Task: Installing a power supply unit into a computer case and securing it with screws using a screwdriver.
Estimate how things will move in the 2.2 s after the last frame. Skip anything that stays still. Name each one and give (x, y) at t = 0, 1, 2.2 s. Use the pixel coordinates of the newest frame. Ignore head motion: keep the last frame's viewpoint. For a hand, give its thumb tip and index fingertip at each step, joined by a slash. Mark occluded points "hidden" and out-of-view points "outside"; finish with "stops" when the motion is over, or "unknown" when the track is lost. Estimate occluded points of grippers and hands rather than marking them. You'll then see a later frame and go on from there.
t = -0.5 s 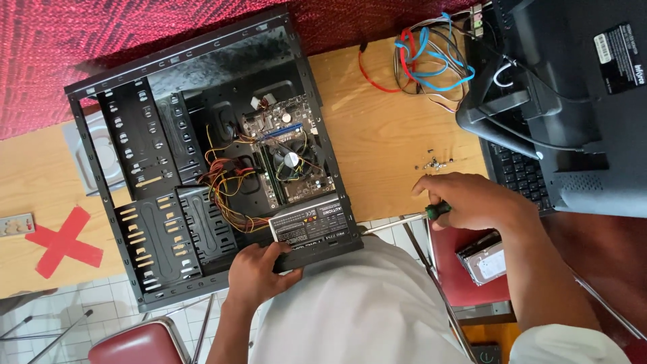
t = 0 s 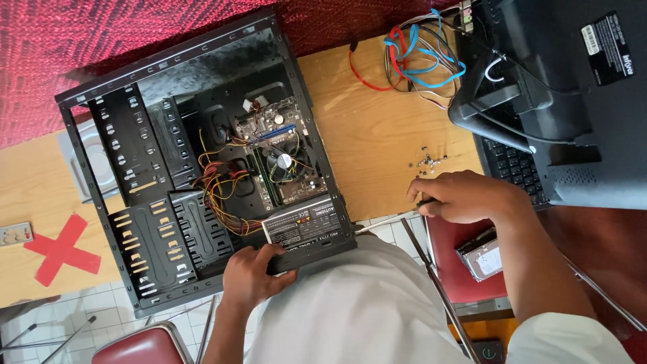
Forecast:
green-handled screwdriver: (413, 212) (412, 210) (420, 196)
left hand: (296, 271)/(279, 253) (296, 270)/(279, 253) (293, 272)/(271, 231)
right hand: (425, 208)/(415, 204) (428, 214)/(413, 194) (405, 207)/(408, 200)

